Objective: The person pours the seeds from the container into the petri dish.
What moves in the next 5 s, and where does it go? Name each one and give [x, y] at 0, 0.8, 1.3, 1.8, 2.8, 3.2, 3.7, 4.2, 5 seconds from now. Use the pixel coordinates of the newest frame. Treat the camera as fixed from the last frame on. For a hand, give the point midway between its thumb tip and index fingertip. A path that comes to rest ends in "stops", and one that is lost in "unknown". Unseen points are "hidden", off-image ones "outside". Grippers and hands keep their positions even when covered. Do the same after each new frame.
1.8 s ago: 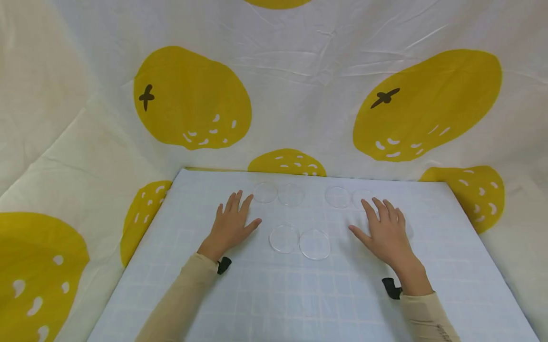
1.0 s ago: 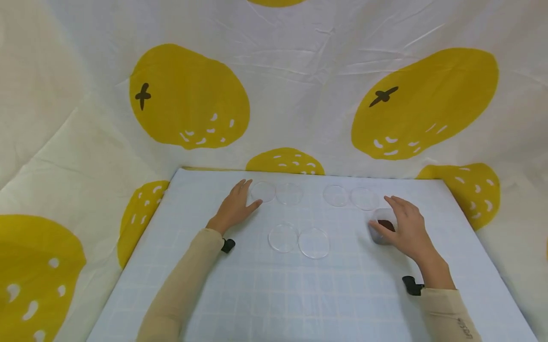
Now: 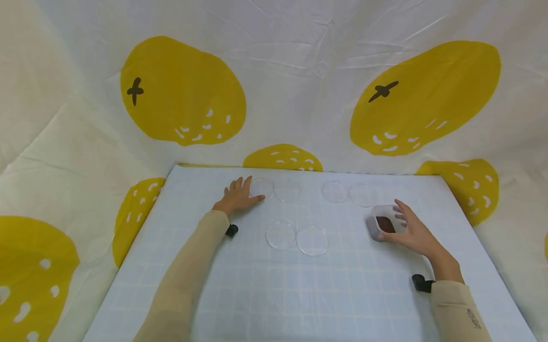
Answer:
clear plastic seed container: [385, 223] [387, 224] [371, 217] [339, 200] [297, 179] [289, 176] [282, 176] [277, 176] [273, 176]
right hand: [391, 218] [393, 223] [374, 216] [342, 199] [299, 178] [292, 174] [285, 173] [279, 173] [274, 172]

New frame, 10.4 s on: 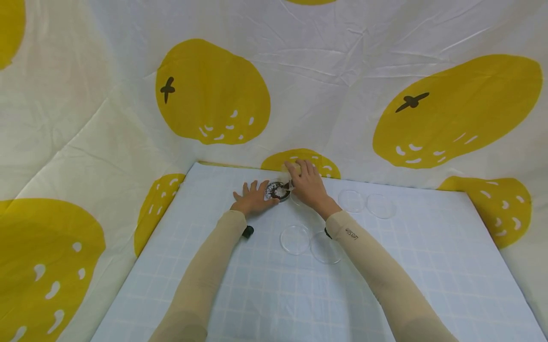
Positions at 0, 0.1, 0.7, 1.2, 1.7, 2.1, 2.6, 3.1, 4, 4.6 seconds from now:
clear plastic seed container: [289, 174] [290, 174] [293, 173] [300, 174] [310, 178] [317, 180] [324, 182] [345, 189] [391, 210] [420, 226]
right hand: [289, 175] [290, 175] [295, 172] [301, 173] [312, 174] [320, 177] [327, 180] [349, 184] [398, 208] [429, 225]

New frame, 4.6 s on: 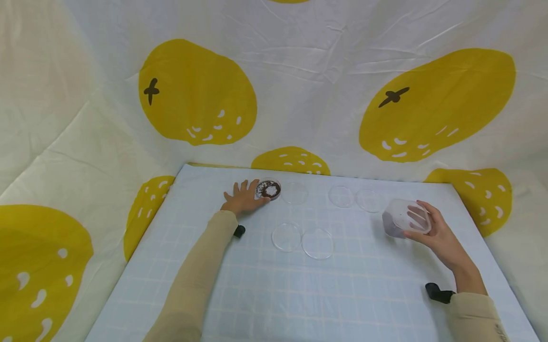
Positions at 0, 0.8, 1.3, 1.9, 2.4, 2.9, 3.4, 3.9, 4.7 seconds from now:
clear plastic seed container: [405, 219] [417, 226] stops
right hand: [415, 218] [425, 225] [429, 225] [436, 209] [401, 197] [356, 188] [325, 183] [306, 185] [299, 194]

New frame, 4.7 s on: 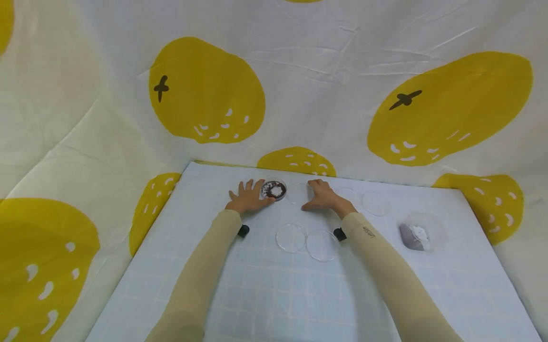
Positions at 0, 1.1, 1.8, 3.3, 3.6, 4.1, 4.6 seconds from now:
clear round petri dish lid: [300, 194] [299, 193] [298, 188] [274, 185] [271, 186] stops
right hand: [305, 195] [304, 193] [297, 186] [271, 182] [268, 183] [266, 185] [265, 187]

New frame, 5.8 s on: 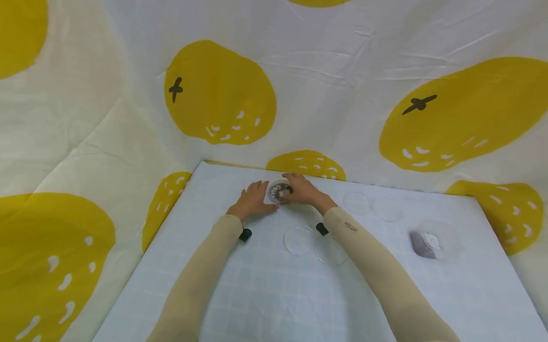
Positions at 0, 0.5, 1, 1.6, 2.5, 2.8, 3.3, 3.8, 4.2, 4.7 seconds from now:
left hand: [271, 194] [277, 202] [290, 230] [309, 232] [346, 203] [350, 199] [354, 198] stops
right hand: [281, 186] [299, 196] [331, 221] [363, 233] [437, 240] [450, 239] [448, 243] [448, 241] [447, 240] [444, 234]

